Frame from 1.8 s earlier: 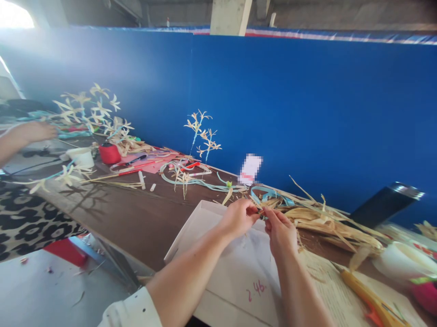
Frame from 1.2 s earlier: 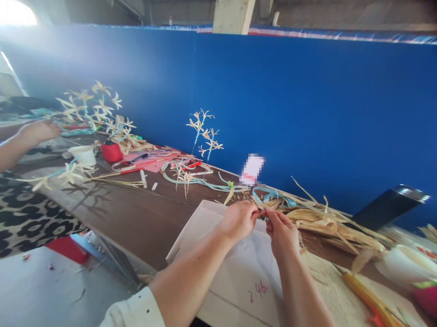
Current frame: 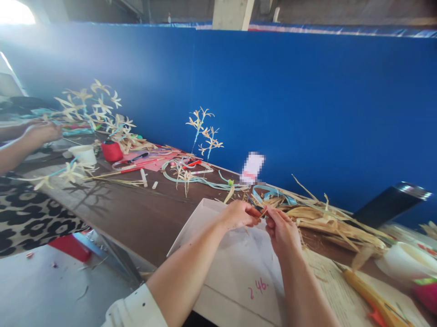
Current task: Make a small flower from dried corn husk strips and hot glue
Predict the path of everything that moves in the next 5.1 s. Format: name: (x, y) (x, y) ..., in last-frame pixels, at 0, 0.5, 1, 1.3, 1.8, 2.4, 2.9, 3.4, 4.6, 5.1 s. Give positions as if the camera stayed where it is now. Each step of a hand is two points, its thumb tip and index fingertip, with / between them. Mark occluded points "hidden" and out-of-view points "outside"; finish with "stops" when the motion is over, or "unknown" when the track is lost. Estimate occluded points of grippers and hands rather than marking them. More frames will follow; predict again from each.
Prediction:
left hand: (263, 222)/(261, 217) (263, 222)/(262, 219) (263, 216)/(259, 217) (263, 214)/(261, 216) (262, 211)/(259, 214) (257, 211)/(255, 213) (259, 213)/(258, 215) (259, 217)/(259, 218) (266, 219)/(260, 214) (261, 213)/(260, 216)

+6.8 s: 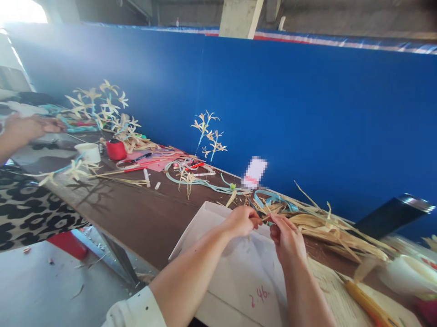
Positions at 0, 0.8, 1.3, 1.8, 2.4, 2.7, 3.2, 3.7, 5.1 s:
left hand: (261, 222)/(260, 225) (255, 211)/(259, 199) (264, 215)/(265, 215) (263, 214)/(264, 216) (261, 215)/(262, 217) (259, 214)/(262, 218) (258, 214)/(260, 217) (259, 214)/(260, 217) (265, 220)/(262, 220)

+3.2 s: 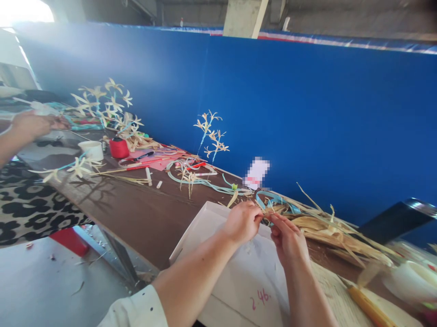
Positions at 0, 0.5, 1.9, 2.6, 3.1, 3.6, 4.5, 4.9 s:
left hand: (260, 215)/(262, 219) (261, 215)/(262, 219) (267, 222)/(264, 221) (265, 220)/(261, 219) (264, 218)/(261, 218) (263, 220)/(263, 217) (260, 225)/(259, 225) (259, 225)/(258, 223)

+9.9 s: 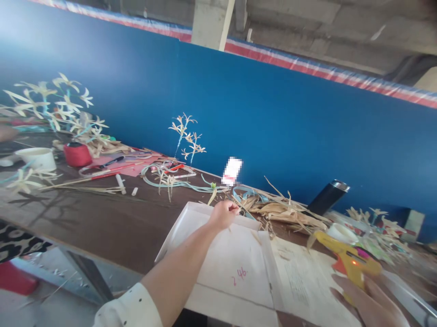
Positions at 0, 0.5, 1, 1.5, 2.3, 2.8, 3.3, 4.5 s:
small corn husk flower piece: (239, 209) (233, 201) (235, 193) (241, 199) (226, 194) (228, 196) stops
yellow hot glue gun: hidden (285, 201) (267, 206) (263, 207) (282, 211) (256, 210) (254, 212) hidden
left hand: (238, 210)/(239, 212) (231, 201)/(233, 204) (237, 193)/(236, 196) (245, 202)/(243, 204) (224, 197)/(226, 198) (228, 197)/(229, 199) stops

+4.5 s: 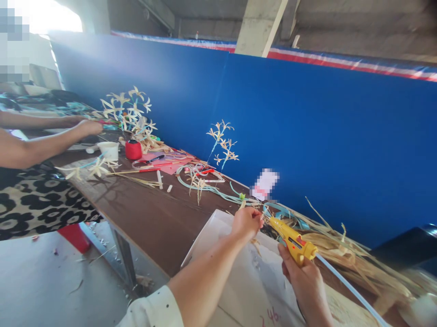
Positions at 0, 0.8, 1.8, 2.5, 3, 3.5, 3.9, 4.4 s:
yellow hot glue gun: hidden (293, 242) (293, 242) (296, 242) (298, 243) (299, 243) (299, 243) (304, 244)

